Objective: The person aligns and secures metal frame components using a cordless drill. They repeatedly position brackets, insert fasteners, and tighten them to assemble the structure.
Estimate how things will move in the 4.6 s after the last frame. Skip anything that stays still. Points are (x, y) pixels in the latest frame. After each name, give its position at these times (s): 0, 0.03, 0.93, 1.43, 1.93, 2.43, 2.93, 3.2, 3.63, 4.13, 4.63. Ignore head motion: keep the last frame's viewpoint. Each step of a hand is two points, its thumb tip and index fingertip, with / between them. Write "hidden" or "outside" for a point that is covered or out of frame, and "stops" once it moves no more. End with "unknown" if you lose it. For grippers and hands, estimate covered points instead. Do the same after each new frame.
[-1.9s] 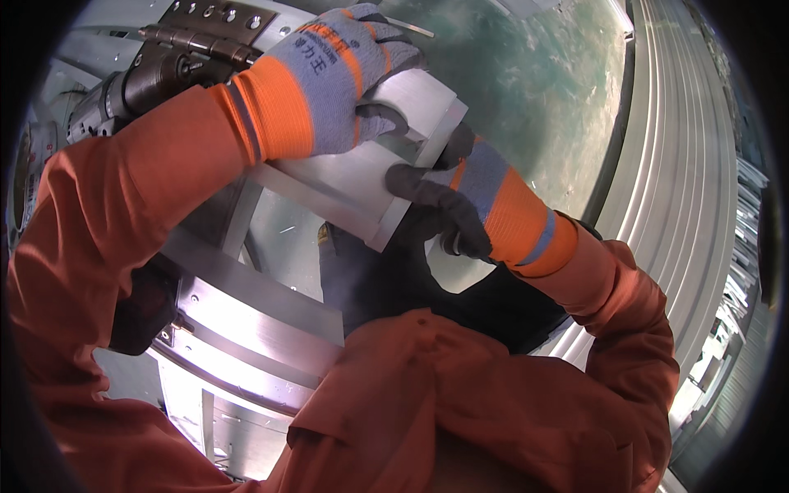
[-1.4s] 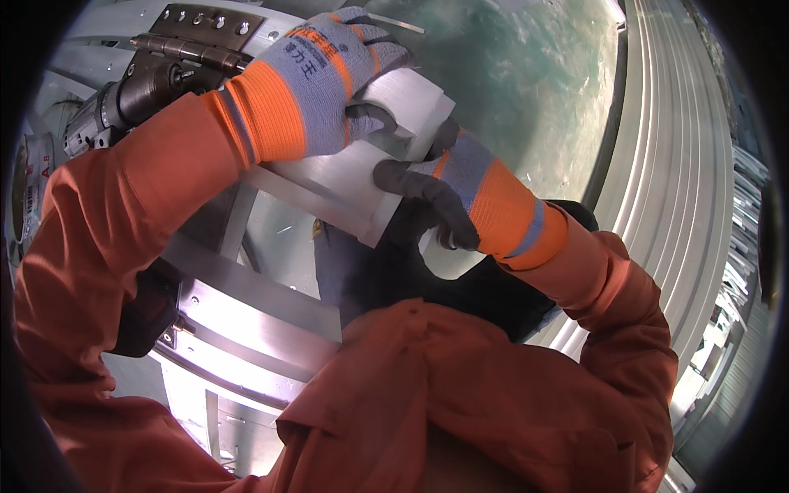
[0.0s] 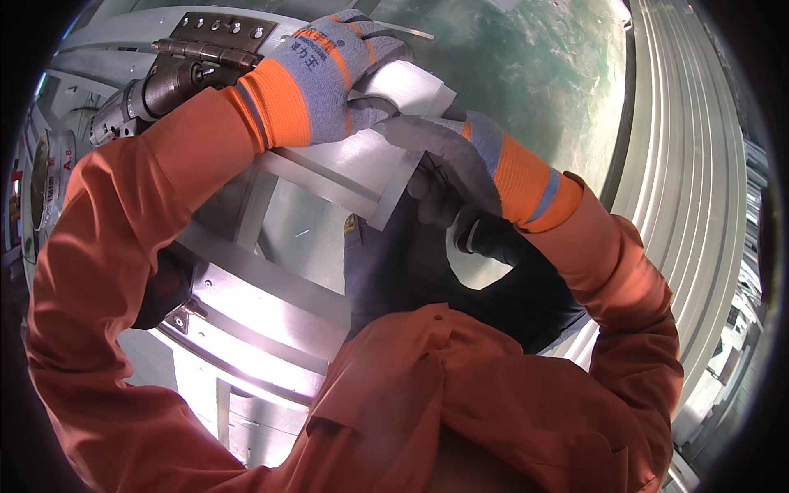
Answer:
small flat aluminum plate: (406, 173) (406, 173) (397, 164) (399, 165) (406, 157) (407, 157) (404, 163) (395, 170) outside outside outside
left hand: (372, 103)/(397, 48) (377, 106)/(398, 48) (369, 102)/(398, 50) (369, 100)/(398, 48) (366, 101)/(392, 46) (370, 101)/(398, 44) (367, 103)/(401, 50) (358, 109)/(394, 52) (379, 122)/(413, 61) (385, 154)/(409, 93) (406, 151)/(419, 104)
right hand: (384, 127)/(388, 159) (385, 126)/(387, 157) (400, 94)/(404, 98) (407, 85)/(400, 87) (473, 72)/(379, 67) (463, 77)/(386, 65) (442, 76)/(382, 75) (419, 105)/(389, 103) (363, 12)/outside outside outside

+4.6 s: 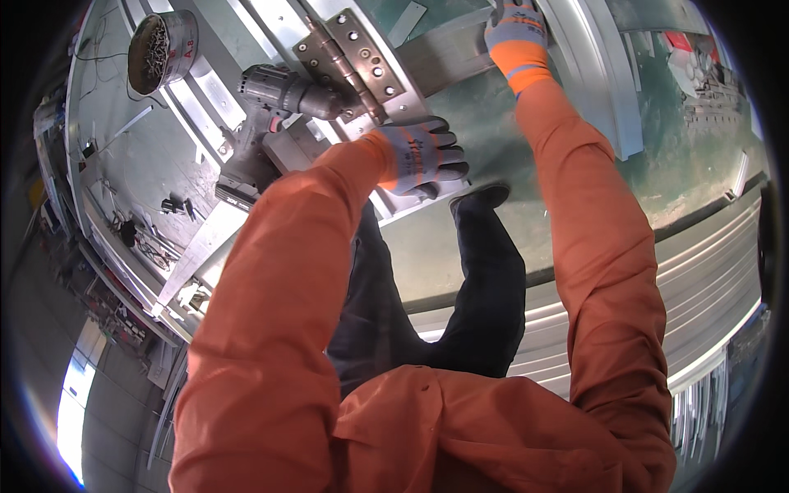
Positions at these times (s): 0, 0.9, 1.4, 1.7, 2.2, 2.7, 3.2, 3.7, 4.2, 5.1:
small flat aluminum plate: (470, 1) (474, 42) stops
dark gray cordless drill: (271, 101) (271, 101) (271, 101) (271, 101) (271, 101) (270, 98) (254, 127) (345, 99) (358, 91) (341, 70)
left hand: (434, 190)/(463, 167) (435, 194)/(465, 171) (431, 190)/(456, 172) (425, 187)/(451, 165) (441, 187)/(476, 163) (405, 15)/(398, 3) (403, 30)/(382, 19) (396, 35)/(377, 31) (392, 39)/(380, 36) (388, 39)/(377, 32)
right hand: (495, 17)/outside (451, 206)/(449, 191) (273, 246)/(275, 222) (242, 221)/(247, 191) (256, 138)/(278, 117) (268, 121)/(313, 113) (248, 153)/(301, 147) (333, 160)/(358, 137) (344, 157)/(364, 132) (323, 131)/(363, 120)

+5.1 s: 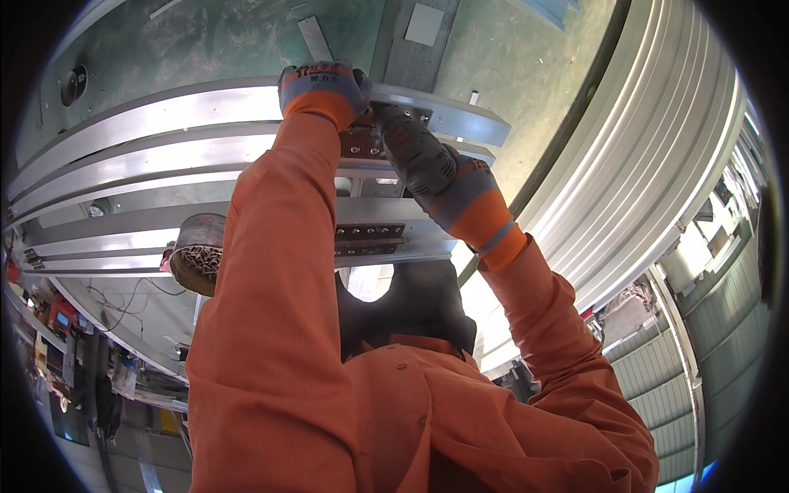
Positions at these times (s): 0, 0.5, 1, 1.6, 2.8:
right hand: (405, 182)/(417, 149) (411, 181)/(421, 141) (408, 184)/(419, 158) (415, 181)/(427, 153) (415, 188)/(428, 164)

